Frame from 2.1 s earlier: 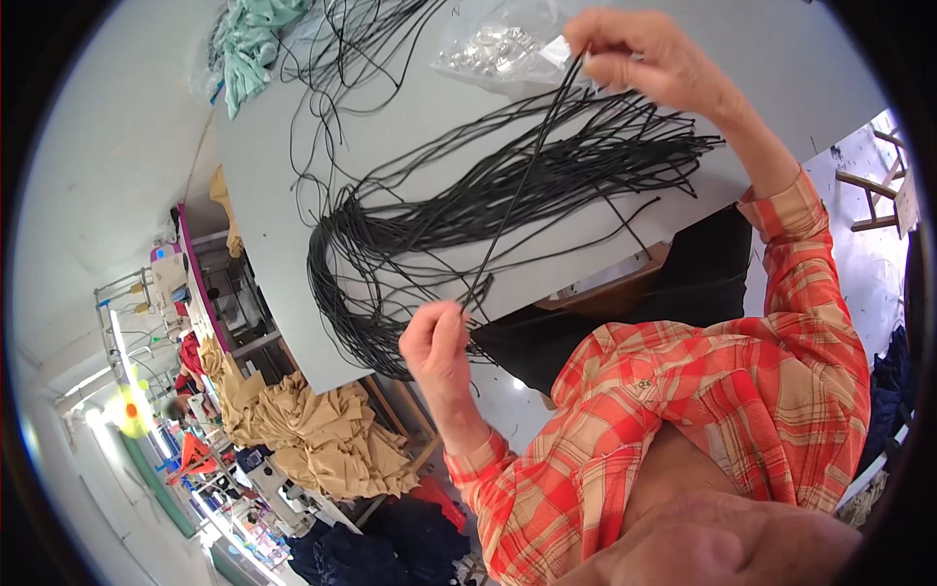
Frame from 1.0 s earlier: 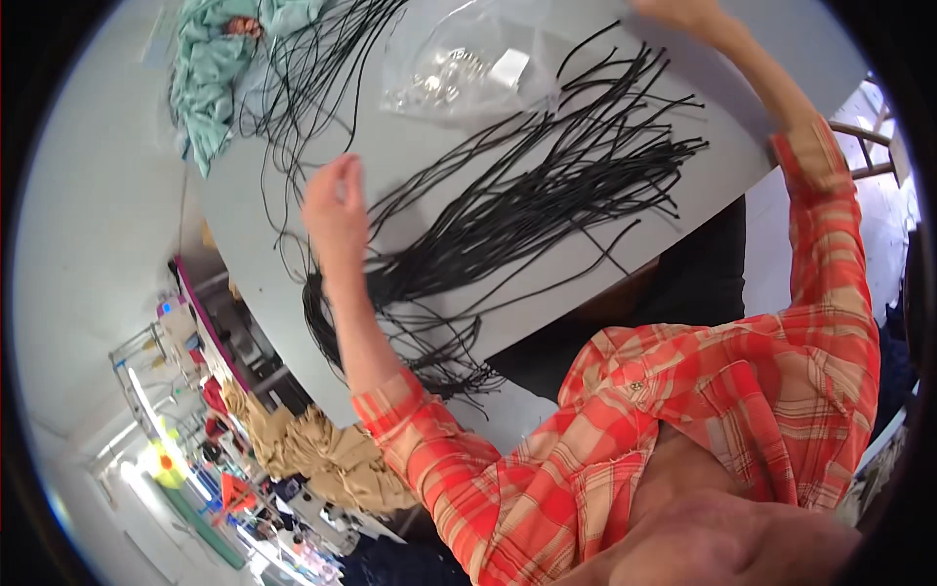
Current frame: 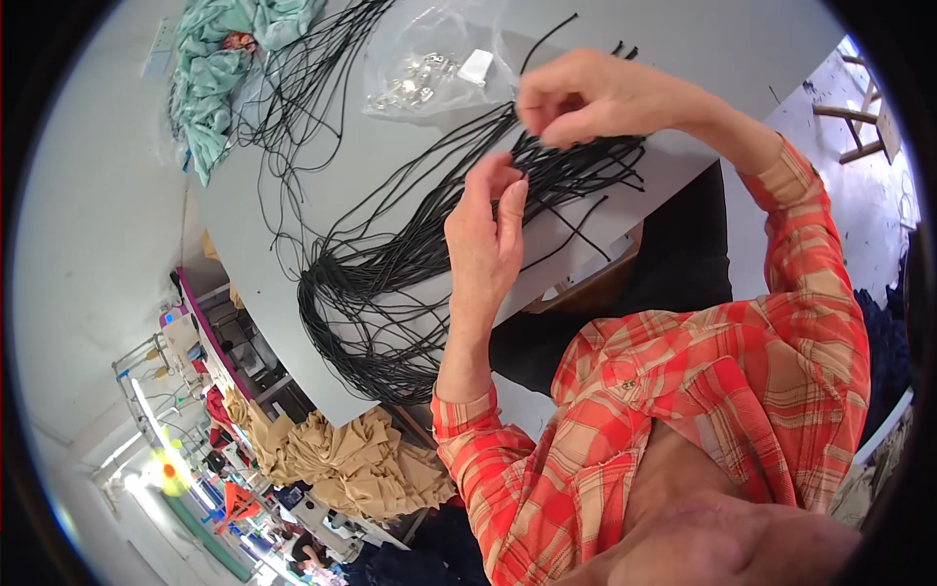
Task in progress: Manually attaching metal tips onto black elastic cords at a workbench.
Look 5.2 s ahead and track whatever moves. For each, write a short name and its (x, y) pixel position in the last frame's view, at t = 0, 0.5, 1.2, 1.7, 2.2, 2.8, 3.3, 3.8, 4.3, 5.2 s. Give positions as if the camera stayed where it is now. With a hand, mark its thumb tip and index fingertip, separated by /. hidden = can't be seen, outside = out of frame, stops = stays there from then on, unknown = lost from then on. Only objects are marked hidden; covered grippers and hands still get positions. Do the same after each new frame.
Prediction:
black elastic cord: (518, 135) (491, 157) (454, 179) (475, 185) (469, 201) (451, 256) (455, 251) (446, 260) (453, 255) (447, 262)
silver metal cord stopper: hidden hidden (463, 172) (474, 204) (469, 238) (436, 263) (444, 260) (460, 250) (451, 257) (435, 268)
left hand: (515, 176)/(512, 165) (491, 169)/(504, 169) (462, 184)/(450, 162) (486, 206)/(466, 189) (473, 239)/(466, 210) (426, 280)/(449, 244) (445, 266)/(460, 239) (460, 257)/(457, 235) (455, 245)/(463, 239) (433, 273)/(435, 227)
right hand: (551, 136)/(551, 129) (454, 60)/(445, 55) (476, 182)/(470, 159) (478, 172)/(489, 182) (463, 145)/(459, 159) (483, 239)/(459, 240) (488, 237)/(480, 233) (489, 239)/(470, 236) (485, 254)/(463, 252) (454, 273)/(447, 269)

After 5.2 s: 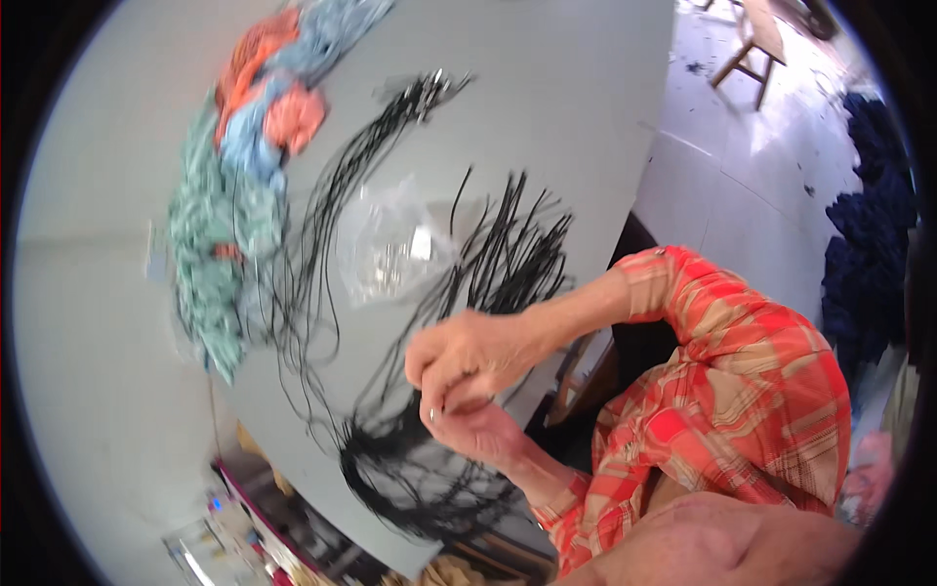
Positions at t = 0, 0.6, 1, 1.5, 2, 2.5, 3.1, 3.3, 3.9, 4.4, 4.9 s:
black elastic cord: (439, 407) (453, 389) (455, 401) (458, 399) (465, 393) (460, 392) (447, 383) (448, 383) (417, 378) (428, 391) (425, 390)
silver metal cord stopper: (433, 415) (451, 413) (452, 405) (456, 397) (461, 393) (463, 380) (445, 385) (446, 390) (420, 373) (433, 381) (434, 362)
left hand: (432, 419)/(424, 383) (457, 416)/(457, 398) (459, 409)/(455, 392) (468, 398)/(456, 388) (475, 390)/(456, 386) (475, 384)/(459, 372) (449, 393)/(438, 393) (447, 398)/(438, 399) (432, 385)/(439, 382) (417, 403)/(428, 398) (413, 413)/(419, 410)
right hand: (446, 414)/(439, 412) (412, 323)/(404, 317) (456, 396)/(442, 391) (456, 393)/(446, 388) (465, 387)/(457, 381) (469, 375)/(454, 378) (462, 379)/(436, 379) (461, 388)/(437, 388) (424, 379)/(419, 373) (435, 376)/(406, 367) (440, 360)/(438, 356)

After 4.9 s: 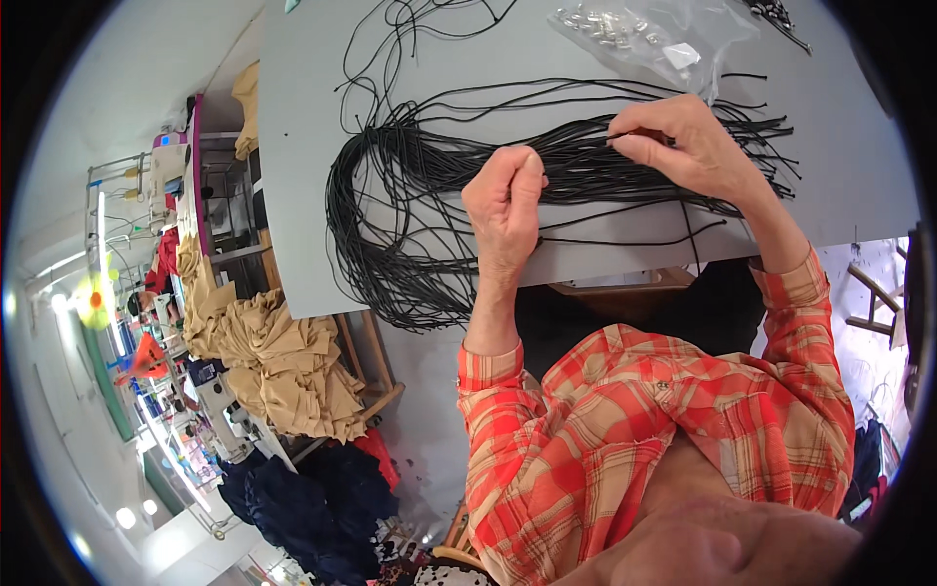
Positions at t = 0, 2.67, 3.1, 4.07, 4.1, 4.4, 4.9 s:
black elastic cord: (574, 152) (734, 120) outside hidden hidden hidden hidden
black elastic cord: hidden hidden hidden (710, 104) (714, 103) (667, 128) (619, 122)
left hand: (535, 157)/(539, 162) (629, 136)/(623, 131) (259, 19)/(273, 24) (653, 90)/(661, 68) (684, 117)/(697, 88) (655, 136)/(663, 125) (604, 131)/(615, 124)
right hand: (624, 146)/(620, 141) (822, 124)/(819, 115) unknown

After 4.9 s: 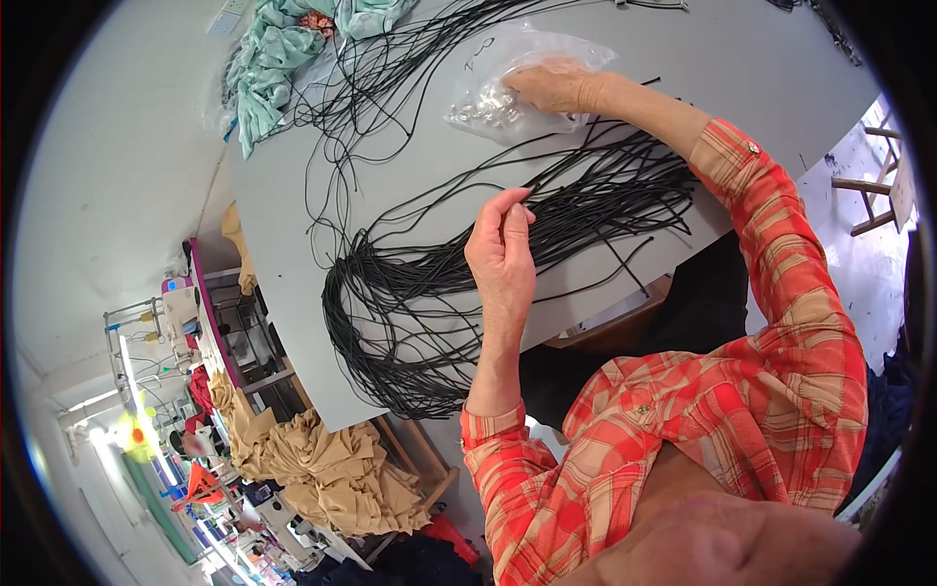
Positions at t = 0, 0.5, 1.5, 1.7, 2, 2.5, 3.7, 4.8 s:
black elastic cord: (527, 192) (518, 170) (520, 208) (516, 213) (520, 201) (511, 269) (525, 243) (537, 230)
silver metal cord stopper: hidden (569, 135) (537, 225) (541, 227) (539, 236) (475, 273) (523, 243) (513, 248)
left hand: (516, 206)/(525, 195) (540, 190)/(529, 168) (543, 224)/(525, 210) (545, 225)/(528, 209) (546, 232)/(530, 213) (466, 285)/(495, 255) (523, 249)/(509, 229) (519, 250)/(516, 230)
right hand: (529, 94)/(519, 86) (569, 119)/(560, 121) (533, 213)/(522, 225) (534, 204)/(517, 215) (543, 147)/(534, 173) (531, 260)/(517, 250) (535, 241)/(525, 232) (564, 189)/(539, 177)

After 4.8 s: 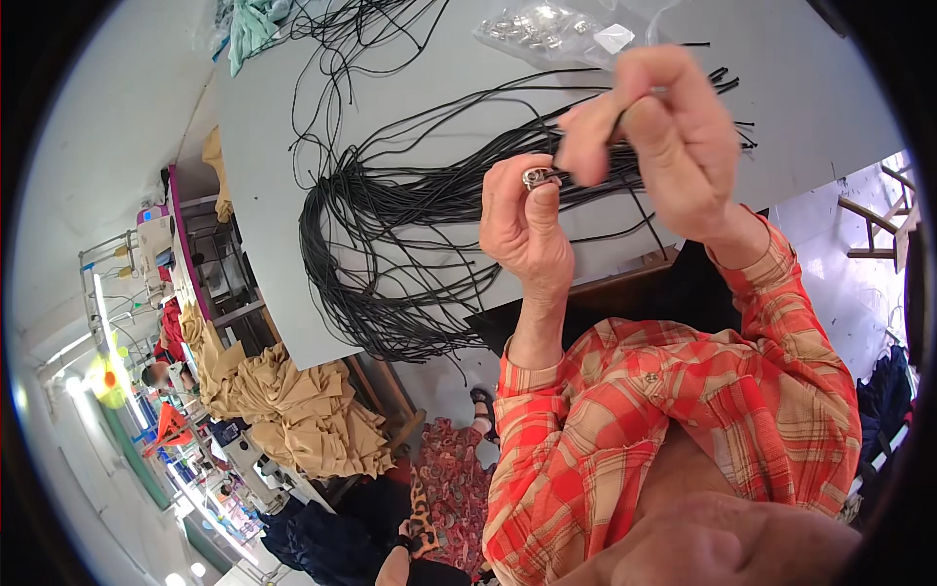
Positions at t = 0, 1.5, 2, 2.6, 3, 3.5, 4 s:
black elastic cord: (578, 158) (504, 201) (526, 196) (527, 159) (527, 162) (498, 183) (510, 177)
silver metal cord stopper: (537, 179) hidden (536, 191) (536, 182) (536, 175) (536, 167) (535, 155)
left hand: (546, 181)/(541, 160) (543, 189)/(525, 168) (551, 200)/(539, 177) (527, 168)/(526, 154) (525, 174)/(520, 162) (464, 196)/(463, 187) (485, 191)/(486, 184)
right hand: (638, 111)/(600, 94) (544, 174)/(538, 164) (551, 195)/(533, 182) (555, 164)/(533, 145) (547, 164)/(519, 155) (548, 176)/(532, 157) (543, 170)/(530, 154)

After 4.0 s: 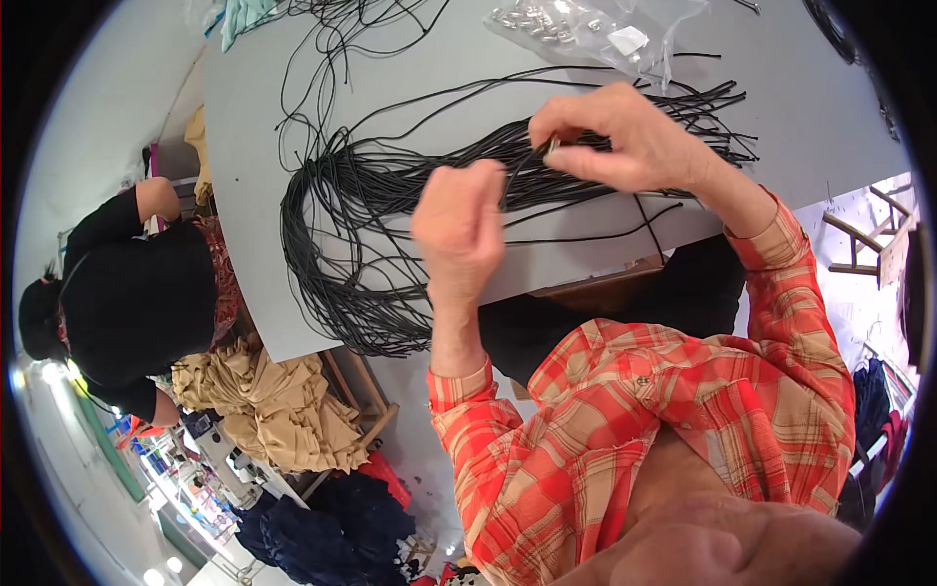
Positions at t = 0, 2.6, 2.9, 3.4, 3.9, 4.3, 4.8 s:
black elastic cord: (524, 166) (816, 24) (724, 8) (633, 29) (610, 59) outside outside
silver metal cord stopper: (553, 145) hidden hidden (664, 0) (676, 40) hidden hidden
left hand: (494, 178)/(496, 171) (648, 121)/(621, 51) (750, 105)/(746, 89) (628, 59)/(609, 59) (578, 80)/(576, 114) (445, 136)/(476, 151) outside

